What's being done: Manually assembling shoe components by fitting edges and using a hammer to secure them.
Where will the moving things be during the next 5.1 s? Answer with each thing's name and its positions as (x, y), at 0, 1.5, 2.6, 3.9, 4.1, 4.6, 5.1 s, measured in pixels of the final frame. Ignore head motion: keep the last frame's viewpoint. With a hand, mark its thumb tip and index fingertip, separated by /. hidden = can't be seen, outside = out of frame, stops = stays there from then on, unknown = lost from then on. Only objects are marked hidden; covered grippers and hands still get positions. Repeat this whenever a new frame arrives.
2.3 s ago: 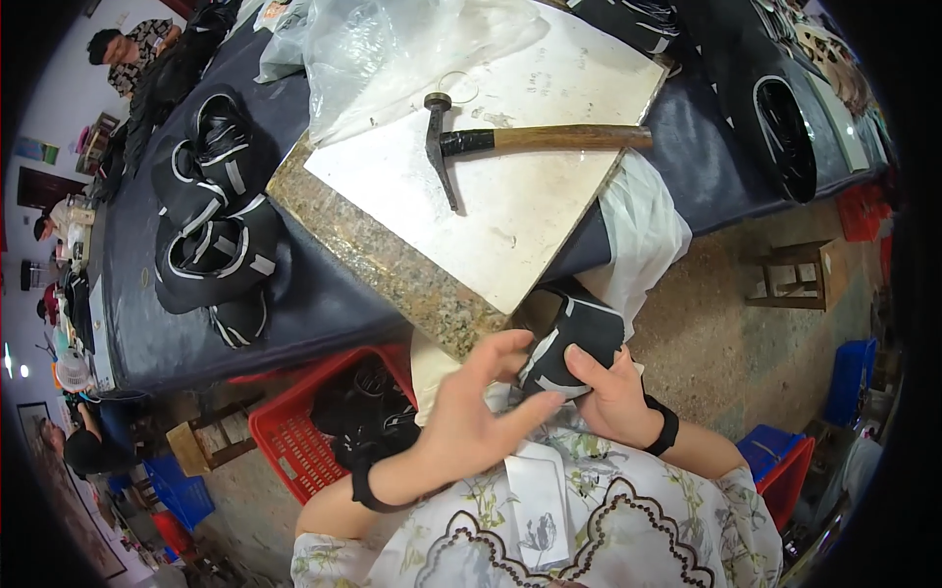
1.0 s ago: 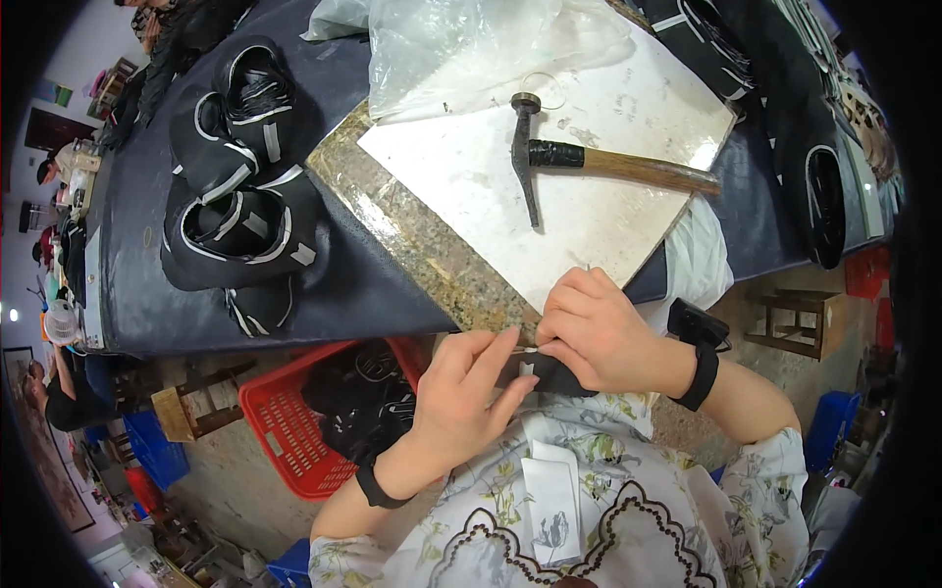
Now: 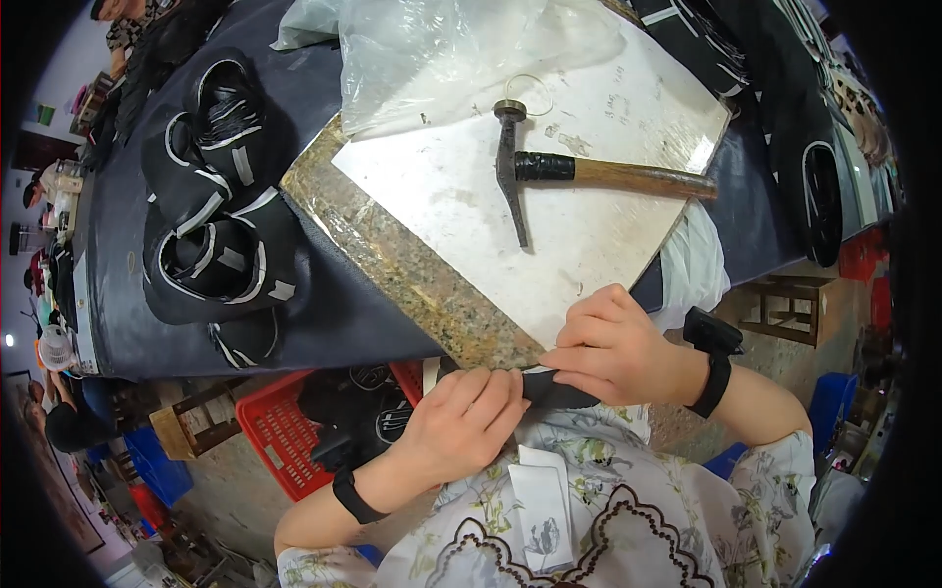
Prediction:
wooden-handled cobbler's hammer: (584, 171) (584, 171) (591, 172) (600, 374) stops
black shoe upper with grey trim: (545, 390) (556, 382) (552, 378) (535, 384) (528, 386) stops
right hand: (565, 375)/(553, 366) (594, 364)/(566, 362) (573, 195)/(554, 158) (594, 392)/(622, 365) (596, 393)/(622, 365) (589, 391)/(618, 364) (604, 387)/(622, 360)

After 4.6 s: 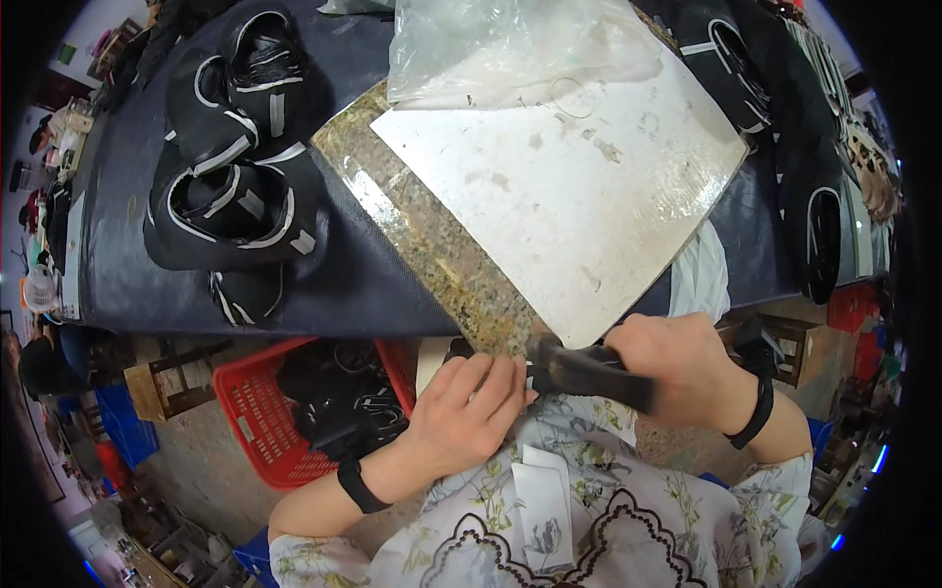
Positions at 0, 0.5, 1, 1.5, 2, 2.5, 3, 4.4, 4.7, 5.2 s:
wooden-handled cobbler's hammer: (608, 367) (603, 373) (636, 303) (583, 221) stops
black shoe upper with grey trim: (533, 376) (529, 383) (547, 378) (512, 377) (535, 385) (519, 384) (512, 382) (528, 386) (531, 387) (526, 395)
left hand: (522, 393)/(518, 366) (509, 398)/(514, 372) (520, 362)/(521, 355) (487, 341)/(493, 329) (484, 374)/(502, 357) (505, 363)/(510, 352) (498, 357)/(497, 344) (497, 366)/(505, 351) (494, 364)/(505, 350) (494, 357)/(500, 348)
right hand: (594, 388)/(625, 363) (607, 386)/(629, 360) (609, 350)/(622, 316) (547, 377)/(547, 354) (559, 384)/(539, 369) (559, 380)/(536, 365) (560, 380)/(537, 367) (536, 352)/(542, 339) (532, 352)/(542, 338) (531, 353)/(536, 344)

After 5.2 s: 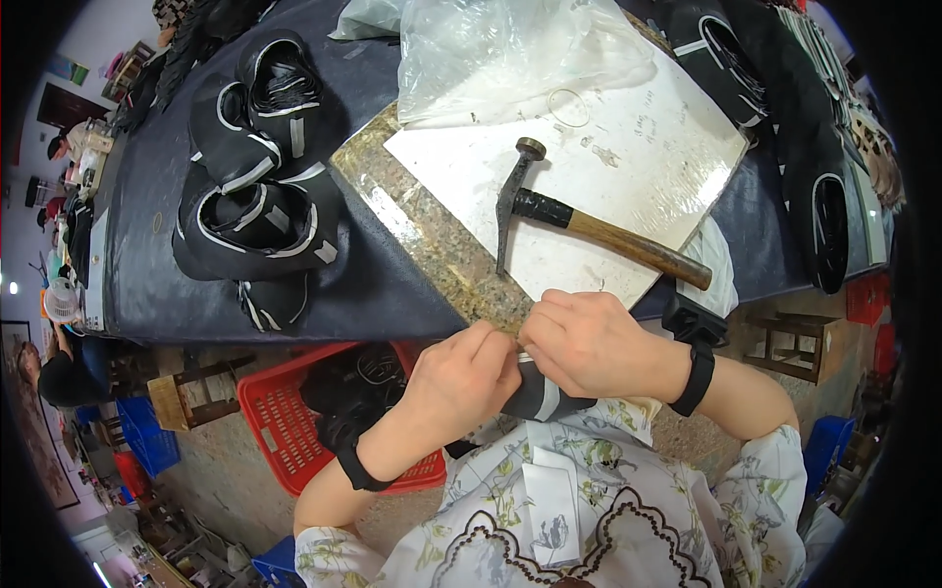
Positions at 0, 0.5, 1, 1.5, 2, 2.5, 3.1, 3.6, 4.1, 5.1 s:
left hand: (506, 357)/(510, 348) (495, 366)/(510, 351) (528, 369)/(536, 352) (529, 368)/(532, 359) (530, 361)/(534, 351) (525, 376)/(532, 365) (535, 371)/(541, 359) (526, 382)/(540, 371) (528, 390)/(537, 370) (516, 397)/(533, 373)
right hand: (540, 352)/(544, 343) (546, 382)/(552, 354) (555, 393)/(558, 358) (552, 392)/(565, 361) (558, 389)/(570, 370) (564, 385)/(562, 363) (586, 391)/(568, 373) (585, 387)/(566, 362) (586, 387)/(561, 365) (588, 386)/(554, 367)

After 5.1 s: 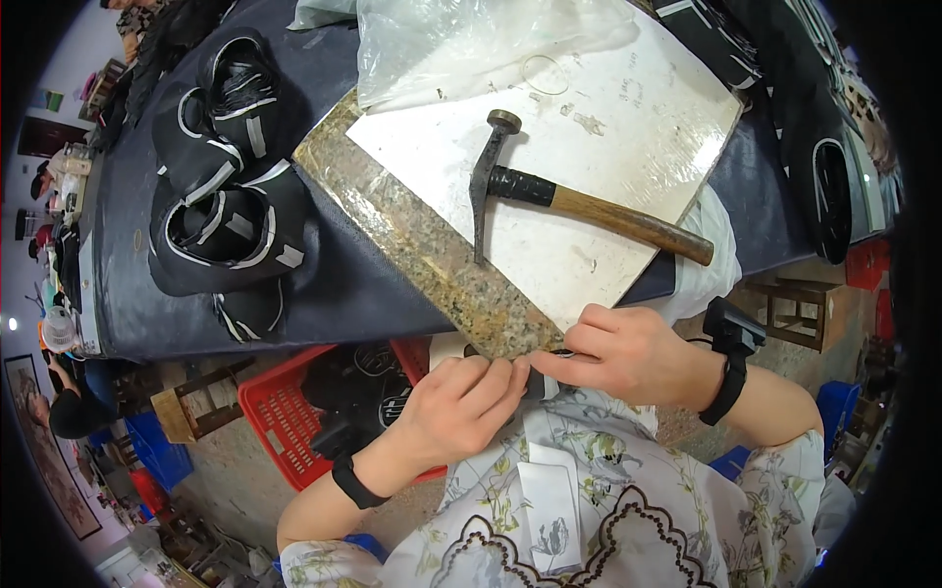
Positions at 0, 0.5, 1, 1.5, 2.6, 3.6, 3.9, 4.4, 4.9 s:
wooden-handled cobbler's hammer: (568, 200) (568, 200) (568, 200) (568, 200) (648, 358) (589, 351) (627, 360) (611, 354) (618, 147)
black shoe upper with grey trim: (534, 384) (520, 380) (525, 381) (531, 372) (524, 369) (504, 367) (500, 360) (499, 357) (517, 442)
left hand: (510, 389)/(525, 364) (498, 396)/(502, 369) (517, 403)/(504, 370) (550, 399)/(547, 375) (549, 399)/(556, 371) (557, 389)/(550, 381) (538, 389)/(526, 371) (535, 392)/(522, 364) (466, 506)/(412, 470)
right hand: (586, 374)/(547, 356) (587, 373)/(548, 359) (589, 368)/(548, 356) (582, 365)/(559, 348) (639, 377)/(671, 340) (591, 377)/(632, 341) (618, 378)/(658, 337) (610, 370)/(645, 338) (577, 163)/(603, 150)

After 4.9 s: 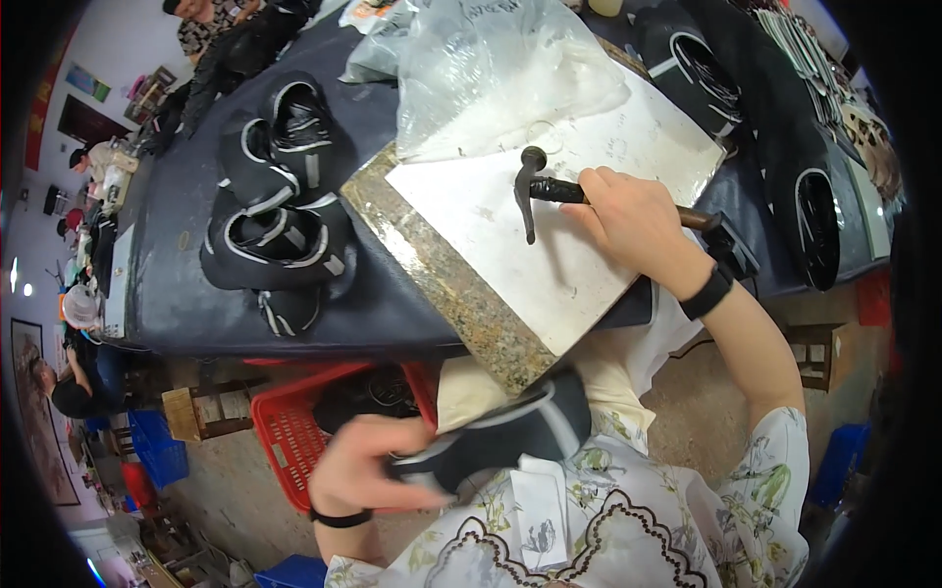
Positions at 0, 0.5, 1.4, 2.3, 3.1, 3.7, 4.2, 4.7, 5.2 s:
black shoe upper with grey trim: (500, 435) (461, 317) (520, 329) (519, 310) (528, 336) (478, 307) (487, 307) (487, 294) (477, 341)
left hand: (450, 488)/(408, 452) (435, 315)/(418, 248) (449, 257)/(445, 270) (440, 213)/(458, 210) (517, 224)/(513, 213) (440, 280)/(459, 270) (453, 259)/(458, 283) (433, 241)/(432, 253) (462, 255)/(448, 263)
right hand: (563, 211)/(586, 200) (433, 301)/(418, 215) (507, 239)/(494, 248) (553, 238)/(506, 223) (554, 201)/(545, 196) (489, 205)/(490, 222) (468, 244)/(477, 237) (487, 220)/(490, 227) (491, 246)/(481, 231)

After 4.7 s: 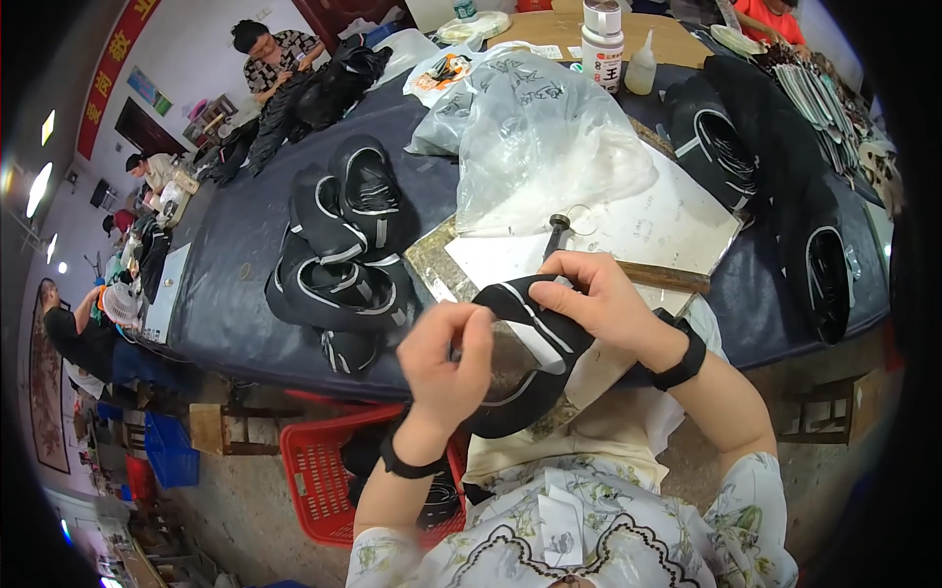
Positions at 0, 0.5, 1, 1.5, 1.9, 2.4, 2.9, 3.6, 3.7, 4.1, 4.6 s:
black shoe upper with grey trim: (527, 350) (515, 387) (520, 379) (547, 374) (557, 373) (628, 329) (747, 239) (710, 291) (707, 292) (694, 289) (642, 256)
left hand: (488, 304)/(486, 313) (510, 316)/(499, 322) (488, 314)/(478, 333) (509, 319)/(505, 325) (515, 317)/(511, 330) (606, 265)/(606, 212) (677, 232)/(684, 225) (678, 212)/(675, 224) (672, 214)/(667, 226) (660, 213)/(670, 201) (624, 238)/(634, 220)
right hand: (532, 290)/(534, 296) (534, 311)/(527, 299) (556, 326)/(538, 320) (547, 308)/(546, 314) (559, 314)/(541, 300) (635, 253)/(640, 241) (806, 202)/(806, 196) (715, 221)/(706, 224) (709, 221)/(700, 223) (705, 209)/(690, 205) (684, 229)/(661, 220)

